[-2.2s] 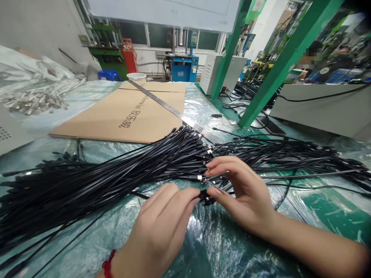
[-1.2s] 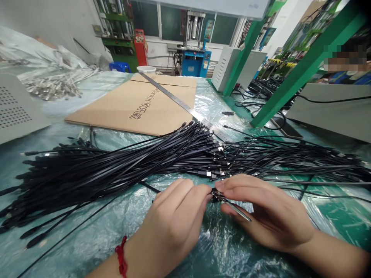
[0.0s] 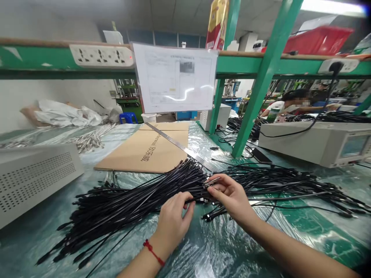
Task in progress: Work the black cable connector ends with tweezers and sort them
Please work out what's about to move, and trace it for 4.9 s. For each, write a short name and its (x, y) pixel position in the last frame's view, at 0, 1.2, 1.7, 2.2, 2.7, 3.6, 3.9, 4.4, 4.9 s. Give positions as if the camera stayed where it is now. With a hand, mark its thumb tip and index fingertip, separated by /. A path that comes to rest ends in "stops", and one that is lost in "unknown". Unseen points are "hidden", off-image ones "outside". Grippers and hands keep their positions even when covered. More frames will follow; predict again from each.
metal tweezers: (212, 182) (232, 164) (215, 205) (211, 200) (211, 209) (209, 210) (210, 211) (208, 199) (203, 193)
black USB cable: hidden hidden (190, 198) (202, 203) (199, 207) (199, 208) (200, 208) (200, 206) (202, 203)
left hand: (190, 201)/(192, 199) (182, 201)/(184, 202) (178, 205)/(186, 202) (195, 206)/(199, 201) (194, 208)/(198, 207) (195, 208)/(198, 209) (195, 209)/(198, 211) (195, 208)/(199, 204) (192, 208)/(200, 203)
right hand: (209, 187)/(210, 181) (227, 170)/(228, 164) (213, 219)/(209, 212) (213, 207)/(210, 199) (210, 214)/(206, 201) (207, 214)/(202, 203) (207, 214)/(204, 206) (205, 203)/(204, 194) (201, 197)/(201, 194)

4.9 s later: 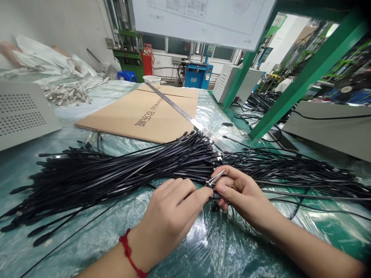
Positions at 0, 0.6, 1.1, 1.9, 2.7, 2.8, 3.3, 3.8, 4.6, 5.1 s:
metal tweezers: (216, 178) (224, 210) (223, 209) (224, 190) (247, 150) (272, 138) (356, 146) outside (230, 176) (226, 203)
black USB cable: (213, 193) (208, 195) (208, 197) (210, 194) (234, 160) (251, 148) (301, 125) hidden hidden hidden
left hand: (197, 197)/(211, 192) (198, 196)/(207, 199) (196, 197)/(204, 203) (203, 199)/(209, 192) (182, 173)/(188, 171) (180, 172)/(186, 170) (181, 173)/(187, 168) (185, 180)/(192, 181) (202, 196)/(207, 189) (202, 200)/(210, 197)
right hand: (214, 184)/(212, 179) (220, 208)/(216, 198) (220, 209)/(215, 201) (215, 194)/(216, 183) (250, 152)/(246, 149) (273, 136)/(268, 139) outside/(361, 112) outside (227, 183)/(225, 172) (219, 205)/(216, 193)

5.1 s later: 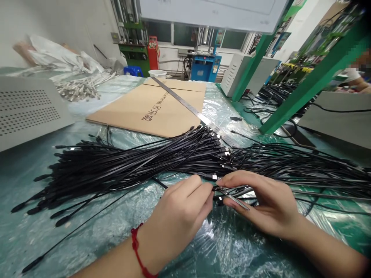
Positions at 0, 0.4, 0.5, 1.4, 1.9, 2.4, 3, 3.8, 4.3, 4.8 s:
metal tweezers: (234, 197) (231, 199) (230, 199) (229, 175) (230, 202) (228, 201) (226, 172) (278, 153) outside outside
black USB cable: (216, 189) (215, 191) (214, 191) (219, 187) (216, 189) (214, 190) (217, 187) (245, 166) (325, 114) hidden
left hand: (209, 193)/(217, 190) (209, 195)/(213, 203) (208, 196)/(212, 204) (211, 195)/(219, 187) (205, 192)/(214, 192) (204, 193)/(210, 198) (210, 194)/(217, 186) (198, 176)/(203, 170) (182, 165)/(186, 159) (178, 165)/(183, 168)
right hand: (227, 199)/(224, 187) (224, 199)/(220, 191) (224, 199)/(220, 192) (221, 182)/(222, 174) (224, 200)/(223, 191) (224, 199)/(219, 193) (222, 180)/(222, 173) (269, 159)/(272, 148) outside outside

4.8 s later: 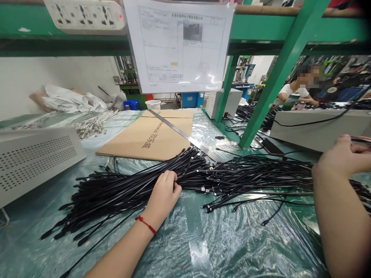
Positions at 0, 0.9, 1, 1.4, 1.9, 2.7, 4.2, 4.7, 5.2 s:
metal tweezers: (359, 140) (215, 191) (215, 188) (218, 177) (223, 213) (215, 213) (216, 209) stops
black USB cable: hidden (205, 201) (212, 220) (211, 208) (207, 203) (204, 203) stops
left hand: (173, 183)/(177, 184) (197, 203)/(206, 197) (201, 210)/(213, 202) (206, 213)/(206, 215) (202, 208)/(204, 206) (202, 209)/(202, 217) (197, 204)/(201, 200) stops
right hand: (331, 129)/(349, 129) (215, 202)/(212, 194) (216, 201)/(213, 193) (215, 185)/(215, 180) (216, 214)/(213, 203) (211, 213)/(207, 204) (210, 210)/(209, 200) (208, 210)/(205, 201) (208, 205)/(207, 199)

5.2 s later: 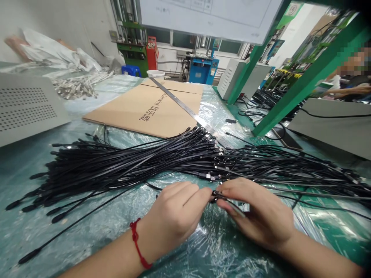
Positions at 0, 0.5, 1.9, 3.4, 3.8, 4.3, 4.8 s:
metal tweezers: (231, 204) (227, 179) hidden (219, 197) (236, 202) stops
black USB cable: (214, 194) (213, 189) (316, 123) hidden hidden hidden hidden
black USB cable: hidden hidden hidden (209, 178) (213, 188) (214, 194) (214, 194)
left hand: (205, 198)/(214, 194) (208, 195)/(213, 187) (180, 164)/(185, 160) (202, 184)/(207, 177) (207, 192)/(210, 191) (209, 196)/(212, 196) (209, 197)/(210, 199)
right hand: (220, 199)/(222, 193) (219, 185)/(221, 178) outside (211, 197)/(213, 186) (221, 212)/(225, 191) (221, 214)/(225, 193) (220, 210)/(222, 195)

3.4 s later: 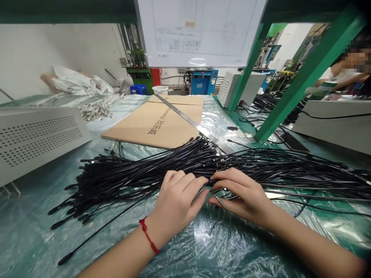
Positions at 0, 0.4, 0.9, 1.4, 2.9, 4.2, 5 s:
metal tweezers: (219, 200) (231, 202) (230, 202) (229, 203) (231, 206) (230, 185) (258, 151)
black USB cable: (209, 183) (212, 191) (212, 196) (213, 196) (211, 198) (213, 193) (232, 162)
left hand: (203, 189)/(207, 182) (207, 195)/(210, 194) (209, 199)/(211, 198) (209, 199)/(210, 201) (210, 201)/(208, 201) (209, 197)/(212, 192) (195, 181)/(198, 164)
right hand: (213, 200)/(213, 190) (219, 212)/(221, 193) (220, 214)/(220, 194) (219, 210)/(218, 196) (218, 216)/(219, 197) (217, 190)/(221, 182) (250, 153)/(252, 149)

